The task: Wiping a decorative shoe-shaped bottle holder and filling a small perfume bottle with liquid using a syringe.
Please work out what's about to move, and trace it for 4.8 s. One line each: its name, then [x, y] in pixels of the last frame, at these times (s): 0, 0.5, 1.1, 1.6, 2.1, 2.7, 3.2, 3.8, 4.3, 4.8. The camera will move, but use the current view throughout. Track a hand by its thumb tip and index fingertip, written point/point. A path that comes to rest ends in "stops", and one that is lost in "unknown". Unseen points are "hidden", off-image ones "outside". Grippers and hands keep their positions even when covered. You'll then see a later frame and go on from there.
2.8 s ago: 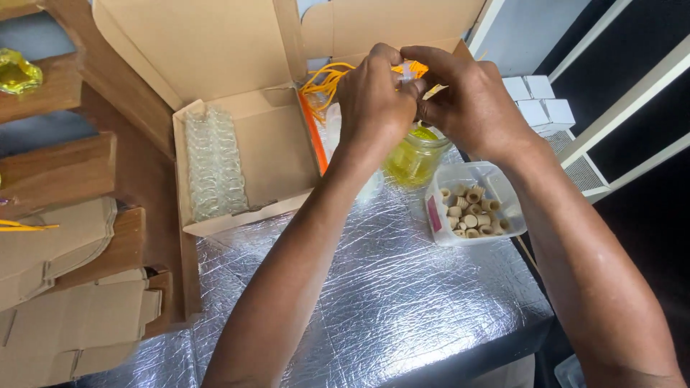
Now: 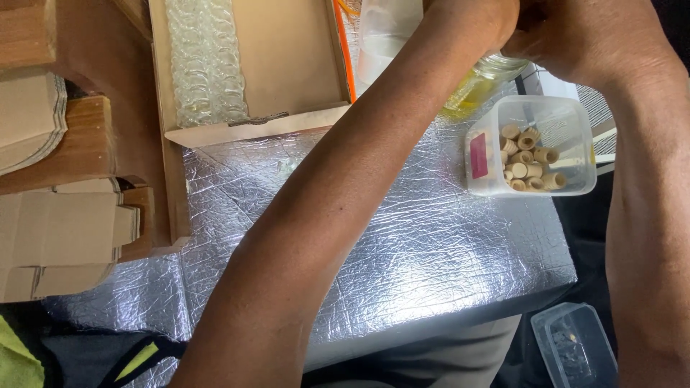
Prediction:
clear plastic syringe: hidden hidden hidden hidden outside outside [557, 11] [439, 60] [356, 89] [349, 108]
small clear glass perfume bottle: [286, 166] [286, 166] [286, 166] [286, 166] [286, 166] [286, 166] [286, 166] [292, 163] [301, 168] [304, 174]
right hand: [504, 37]/[513, 24] [517, 38]/[516, 25] [528, 28]/[520, 33] [540, 19]/[538, 29] outside outside outside [478, 3]/[445, 14] [355, 89]/[405, 8] [348, 104]/[402, 33]

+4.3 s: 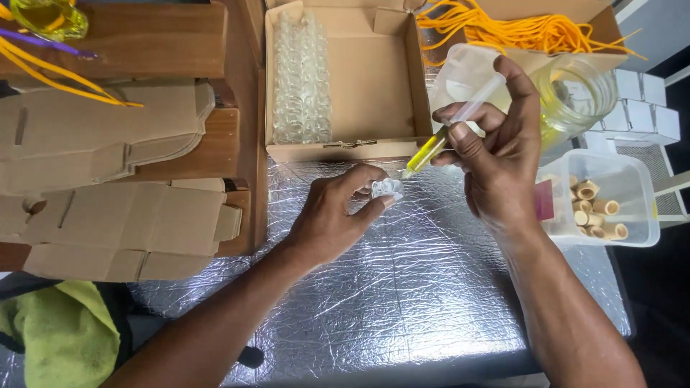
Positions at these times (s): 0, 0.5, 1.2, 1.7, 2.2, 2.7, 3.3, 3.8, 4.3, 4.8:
clear plastic syringe: [448, 127] [447, 142] [442, 142] [440, 144] [437, 145] stops
small clear glass perfume bottle: [385, 190] [387, 196] [391, 203] stops
left hand: [390, 203]/[385, 178] [392, 208]/[391, 181] [396, 214]/[394, 187] [397, 215]/[393, 190] stops
right hand: [453, 127]/[503, 65] [448, 139]/[509, 85] [437, 144]/[497, 87] [434, 145]/[495, 89] [431, 151]/[489, 90] [424, 158]/[481, 94] stops

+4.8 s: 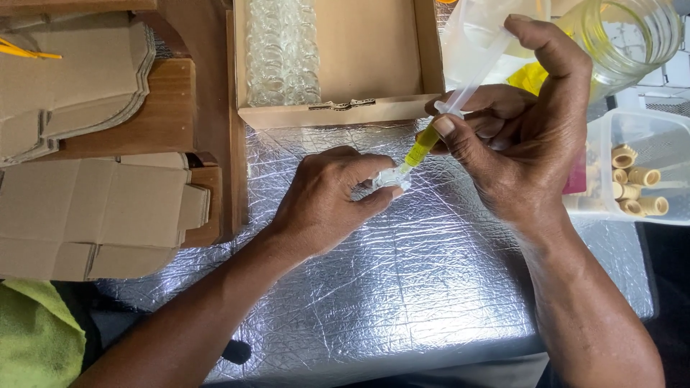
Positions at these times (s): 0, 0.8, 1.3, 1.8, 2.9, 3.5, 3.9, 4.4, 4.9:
right hand: [435, 116]/[514, 34] [435, 117]/[509, 35] [435, 116]/[508, 38] [437, 121]/[505, 38] [435, 121]/[503, 42] [435, 120]/[504, 43] [435, 120]/[501, 43] stops

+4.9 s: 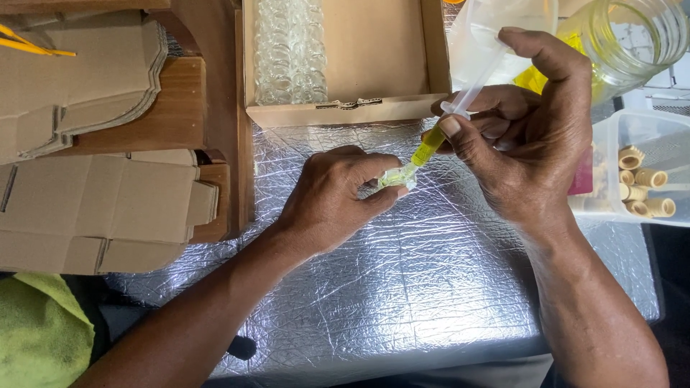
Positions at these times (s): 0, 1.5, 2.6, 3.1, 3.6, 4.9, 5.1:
right hand: [443, 118]/[507, 47] [442, 120]/[503, 52] [441, 118]/[500, 55] [440, 119]/[499, 54] [441, 118]/[497, 56] stops

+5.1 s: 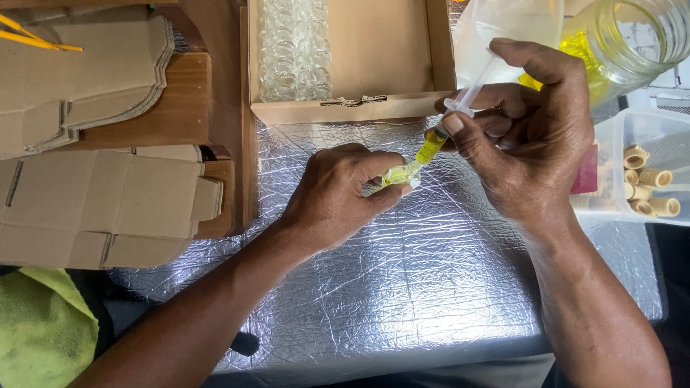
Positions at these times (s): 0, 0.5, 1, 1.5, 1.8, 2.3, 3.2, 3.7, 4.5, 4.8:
right hand: [444, 117]/[501, 58] [446, 119]/[502, 62] [447, 118]/[499, 63] [448, 117]/[498, 64] [446, 120]/[498, 66] [448, 119]/[498, 66] [446, 120]/[494, 68] [447, 118]/[492, 70] stops

